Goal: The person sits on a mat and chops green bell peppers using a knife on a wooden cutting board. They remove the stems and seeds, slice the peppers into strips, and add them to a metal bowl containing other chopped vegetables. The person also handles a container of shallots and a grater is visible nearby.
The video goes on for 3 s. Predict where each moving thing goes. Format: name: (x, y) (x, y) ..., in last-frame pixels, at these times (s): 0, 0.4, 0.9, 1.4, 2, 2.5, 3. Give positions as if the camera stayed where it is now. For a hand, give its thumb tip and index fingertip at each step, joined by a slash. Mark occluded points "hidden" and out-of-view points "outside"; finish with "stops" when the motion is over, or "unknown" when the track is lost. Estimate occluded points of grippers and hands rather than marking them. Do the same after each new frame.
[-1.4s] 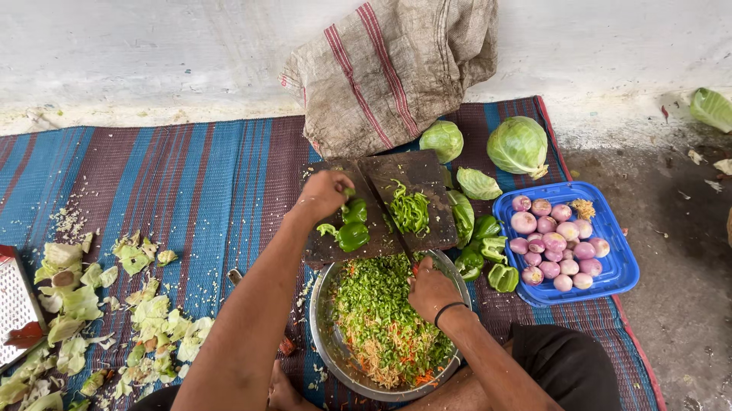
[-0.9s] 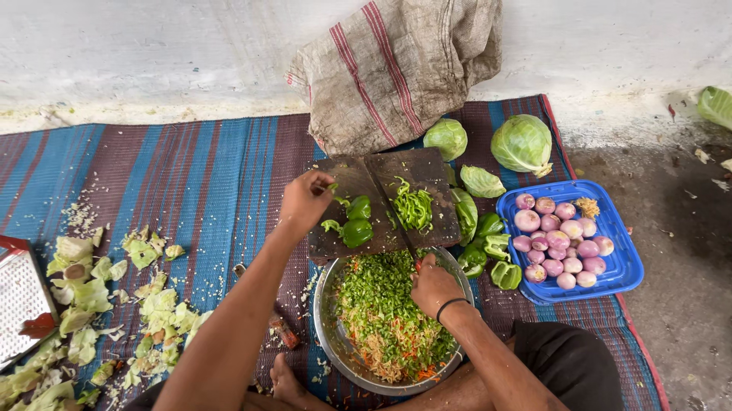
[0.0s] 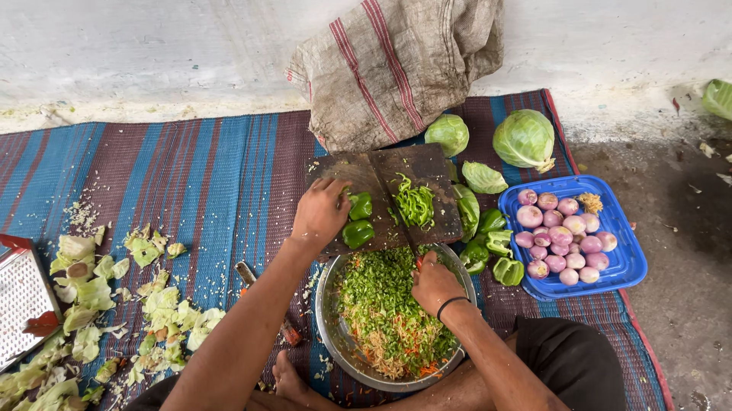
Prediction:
large green bell pepper chunk: (358, 234) (358, 234) (358, 234) (358, 234) (394, 221) (395, 225) hidden
left hand: (340, 196)/(344, 184) (325, 199)/(329, 188) (338, 221)/(336, 209) (336, 222)/(332, 212) (394, 235)/(396, 207) (385, 235)/(400, 220) (389, 229)/(393, 224)

